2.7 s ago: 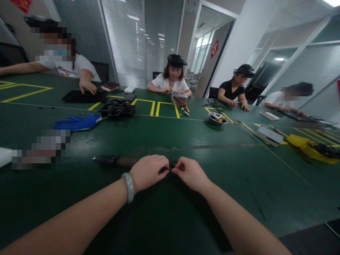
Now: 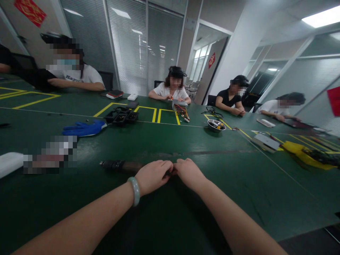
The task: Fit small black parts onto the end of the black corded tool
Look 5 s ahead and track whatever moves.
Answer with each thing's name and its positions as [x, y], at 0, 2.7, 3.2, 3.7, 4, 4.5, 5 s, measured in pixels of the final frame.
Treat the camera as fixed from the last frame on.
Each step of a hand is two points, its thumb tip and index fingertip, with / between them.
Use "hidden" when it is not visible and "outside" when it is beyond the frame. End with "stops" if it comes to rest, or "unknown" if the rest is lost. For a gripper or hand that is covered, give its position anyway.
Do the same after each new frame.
black corded electric screwdriver: [137, 167] [247, 161] [159, 154] [130, 171] stops
left hand: [167, 176]/[170, 172] [173, 202]/[182, 196] [175, 182]/[184, 164] [172, 173]/[173, 155] [171, 176]/[173, 160] [171, 175]/[170, 169] [171, 171]/[168, 170]
right hand: [175, 171]/[173, 170] [258, 169]/[262, 171] [183, 163]/[181, 154] unknown

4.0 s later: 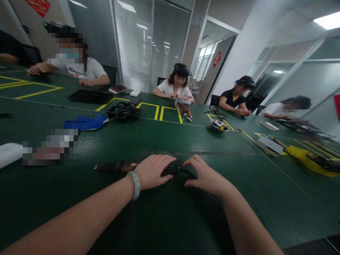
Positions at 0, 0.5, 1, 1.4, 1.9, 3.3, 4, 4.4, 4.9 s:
left hand: [174, 176]/[176, 160] [174, 175]/[172, 169] [174, 171]/[171, 170] [173, 172]/[172, 171] [175, 172]/[172, 172] [172, 174]/[172, 163] [174, 174]/[174, 170] stops
right hand: [188, 186]/[184, 168] [196, 165]/[197, 169] [188, 166]/[184, 170] [183, 186]/[180, 188] [181, 171]/[179, 175] [182, 177]/[181, 180] [186, 176]/[182, 176] [182, 174]/[182, 175] [182, 172]/[181, 172]

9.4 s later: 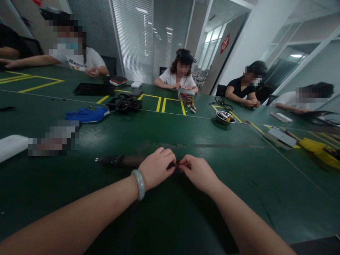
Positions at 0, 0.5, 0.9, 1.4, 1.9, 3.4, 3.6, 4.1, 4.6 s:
black corded electric screwdriver: [135, 162] [135, 162] [135, 162] [135, 162] [136, 162] [135, 162] [135, 161] [135, 162] [207, 150]
left hand: [174, 167]/[174, 164] [175, 168]/[175, 163] [174, 167]/[174, 164] [174, 167]/[175, 164] [175, 166]/[174, 165] [171, 167]/[175, 160] [169, 167]/[175, 159] [169, 167]/[177, 159] [176, 197]/[189, 190]
right hand: [182, 166]/[180, 167] [182, 167]/[181, 168] [182, 166]/[181, 167] [181, 166]/[180, 167] [182, 166]/[180, 166] [179, 164]/[175, 161] [178, 165]/[174, 161] [176, 163]/[177, 162] [234, 159]/[231, 159]

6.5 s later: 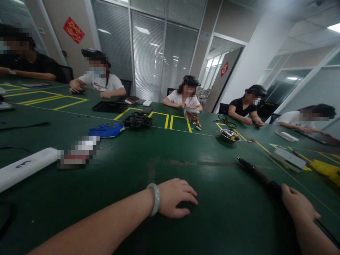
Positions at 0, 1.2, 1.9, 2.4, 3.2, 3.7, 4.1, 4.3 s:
black corded electric screwdriver: [260, 177] [157, 167] [157, 166] [155, 166] [157, 166] stops
left hand: [189, 216]/[201, 205] [187, 180]/[183, 159] [183, 179]/[183, 166] [183, 178]/[182, 168] [183, 182]/[186, 172] [187, 182]/[187, 178] stops
right hand: [280, 187]/[281, 185] [190, 163]/[190, 154] [245, 203]/[243, 204] [238, 232]/[241, 230] [212, 162]/[212, 166] [207, 175]/[206, 176] [195, 196]/[194, 196] [195, 182]/[195, 183]

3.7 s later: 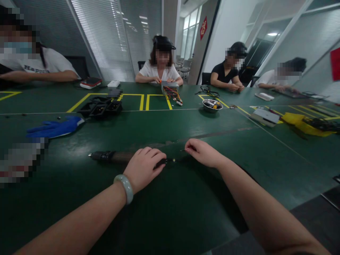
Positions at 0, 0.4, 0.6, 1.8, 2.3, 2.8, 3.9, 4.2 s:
right hand: [188, 151]/[187, 151] [176, 175]/[175, 175] [176, 161]/[176, 162] [177, 159]/[178, 160] [175, 162]/[176, 163] [175, 162]/[175, 163] [172, 159]/[170, 156] [171, 161]/[165, 156]

